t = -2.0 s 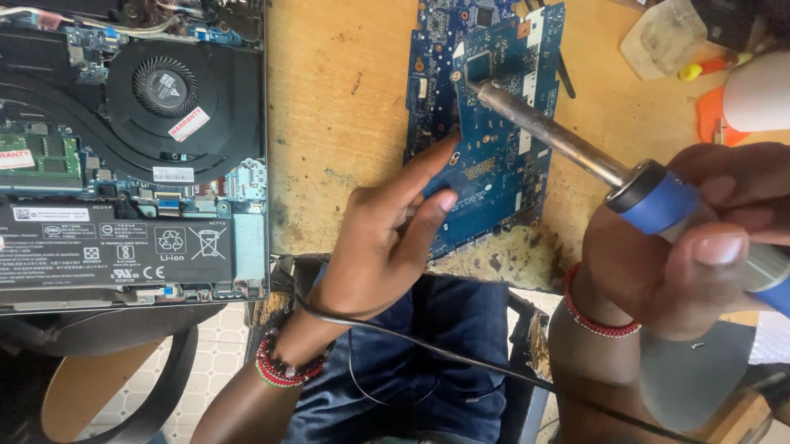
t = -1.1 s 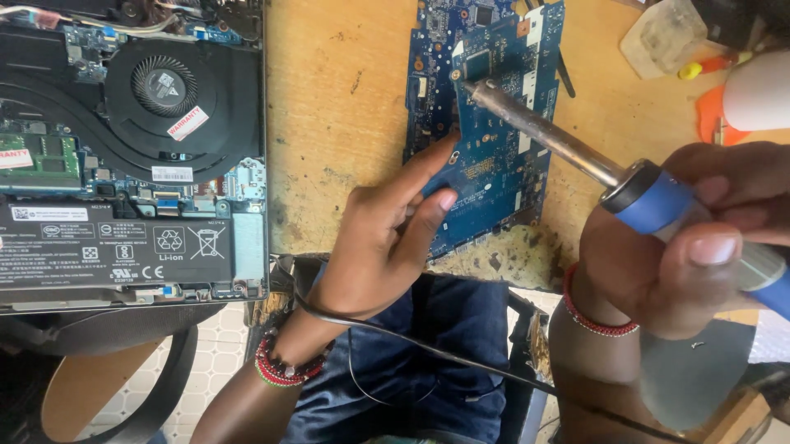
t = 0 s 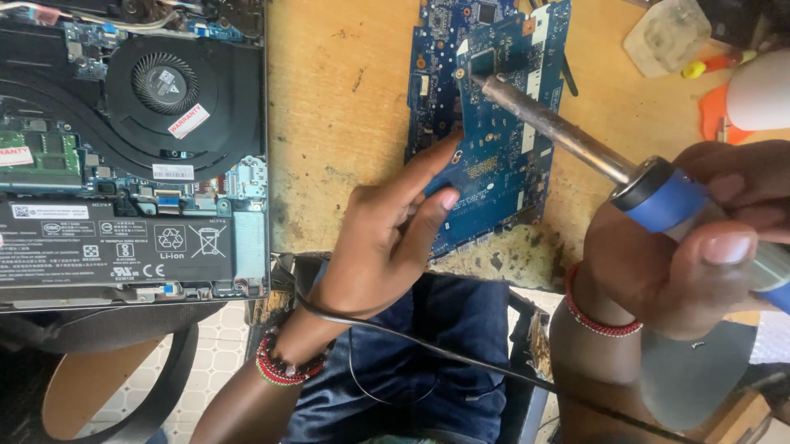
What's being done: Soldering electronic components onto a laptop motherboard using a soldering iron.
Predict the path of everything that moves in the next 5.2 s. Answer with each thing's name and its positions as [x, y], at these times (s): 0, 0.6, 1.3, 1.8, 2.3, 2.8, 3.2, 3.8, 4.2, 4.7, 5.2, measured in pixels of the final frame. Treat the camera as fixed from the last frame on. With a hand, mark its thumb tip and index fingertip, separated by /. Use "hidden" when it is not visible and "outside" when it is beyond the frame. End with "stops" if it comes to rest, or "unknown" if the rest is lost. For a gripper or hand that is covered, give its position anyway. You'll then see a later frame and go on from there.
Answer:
right hand: [727, 238]/[738, 243] [719, 247]/[737, 241] [736, 248]/[733, 242] [731, 240]/[725, 239] [717, 241]/[739, 234] [716, 235]/[738, 243] [718, 249]/[735, 239] [716, 239]/[723, 241] [726, 240]/[738, 236] [727, 238]/[733, 240] [707, 247]/[740, 233]

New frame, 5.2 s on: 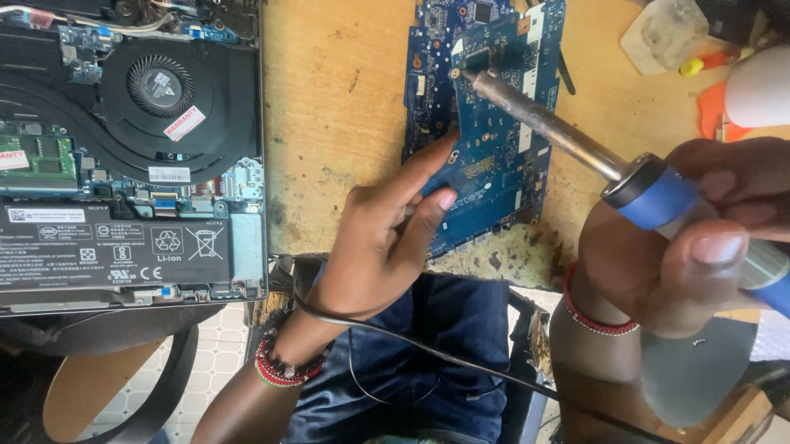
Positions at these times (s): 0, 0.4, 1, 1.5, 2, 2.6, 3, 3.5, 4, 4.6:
right hand: [707, 245]/[741, 231] [729, 235]/[729, 242] [726, 240]/[735, 231] [726, 239]/[734, 231] [724, 237]/[731, 236] [720, 239]/[731, 232] [718, 243]/[738, 231] [727, 239]/[723, 230] [725, 246]/[730, 237] [719, 239]/[732, 232]

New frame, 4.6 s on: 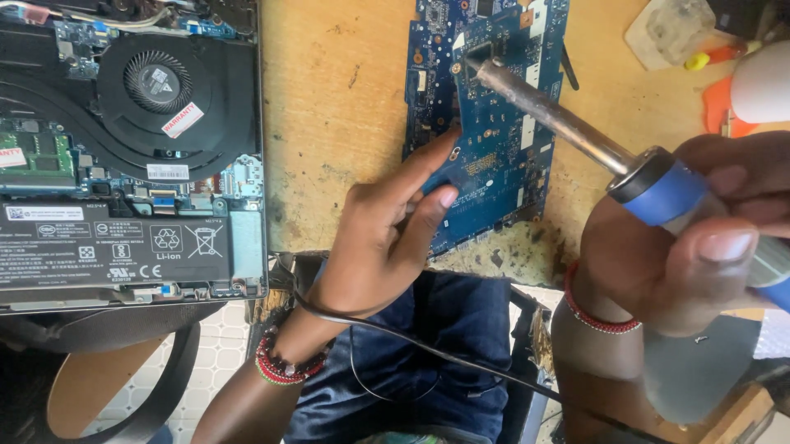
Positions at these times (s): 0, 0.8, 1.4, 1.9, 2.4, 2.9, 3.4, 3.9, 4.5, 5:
right hand: [725, 238]/[739, 231] [732, 243]/[736, 235] [726, 236]/[721, 233] [733, 242]/[725, 234] [726, 240]/[731, 228] [717, 234]/[732, 211] [723, 238]/[730, 223] [731, 231]/[722, 240] [732, 242]/[717, 244] [734, 238]/[710, 242]

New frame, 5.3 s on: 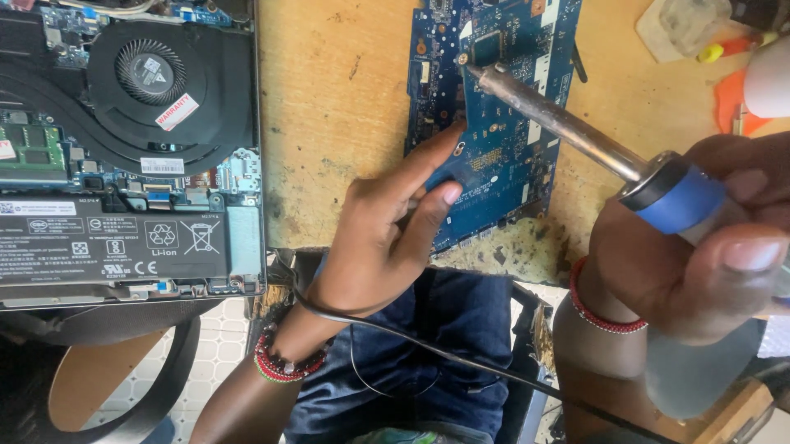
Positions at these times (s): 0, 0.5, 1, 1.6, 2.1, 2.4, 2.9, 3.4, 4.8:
blue-handled soldering iron: [660, 186] [658, 185] [661, 183] [667, 185] [658, 183] [673, 177] stops
right hand: [751, 247]/[736, 238] [741, 253]/[752, 238] [740, 253]/[764, 223] [740, 240]/[718, 258] [745, 248]/[756, 234] [750, 250]/[722, 256] [746, 238]/[732, 242] [747, 244]/[721, 237] [744, 242]/[723, 255]

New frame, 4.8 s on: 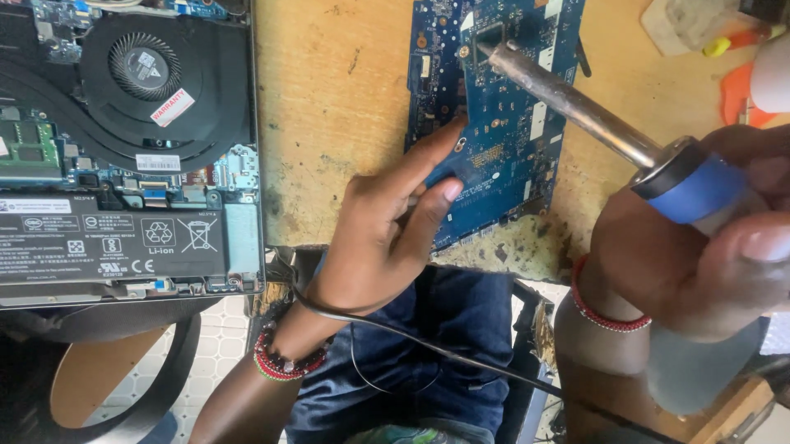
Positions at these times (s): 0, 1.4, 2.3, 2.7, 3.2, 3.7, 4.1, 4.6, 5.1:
blue-handled soldering iron: [674, 174] [657, 163] [680, 163] [695, 169] [693, 172] [702, 158] [723, 157] [707, 156] [718, 152]
teal-blue laptop motherboard: [505, 117] [498, 138] [512, 125] [518, 121] [525, 115] [538, 109] [539, 106] [540, 105] [542, 101]
left hand: [457, 192]/[464, 122] [455, 196]/[460, 137] [465, 187]/[476, 121] [468, 187]/[480, 119] [472, 183]/[485, 116] [481, 179]/[500, 103] stops
right hand: [752, 239]/[729, 251] [737, 198]/[773, 185] [761, 200]/outside [780, 209]/outside [776, 197]/[787, 221] [778, 212]/outside outside [778, 198]/outside outside

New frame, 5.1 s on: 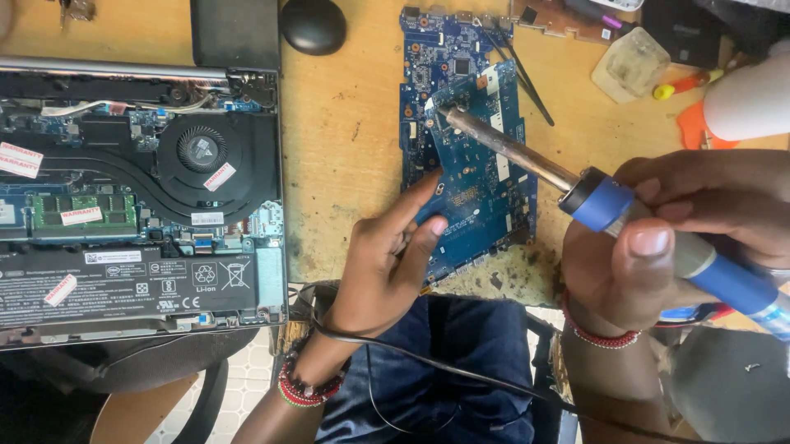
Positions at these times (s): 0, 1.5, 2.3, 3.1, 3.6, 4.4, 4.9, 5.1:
right hand: [649, 231]/[679, 224] [642, 231]/[675, 228] [637, 233]/[666, 225] [640, 233]/[663, 234] [637, 233]/[657, 235] [631, 233]/[658, 239] [639, 224]/[667, 223] [633, 222]/[667, 228]

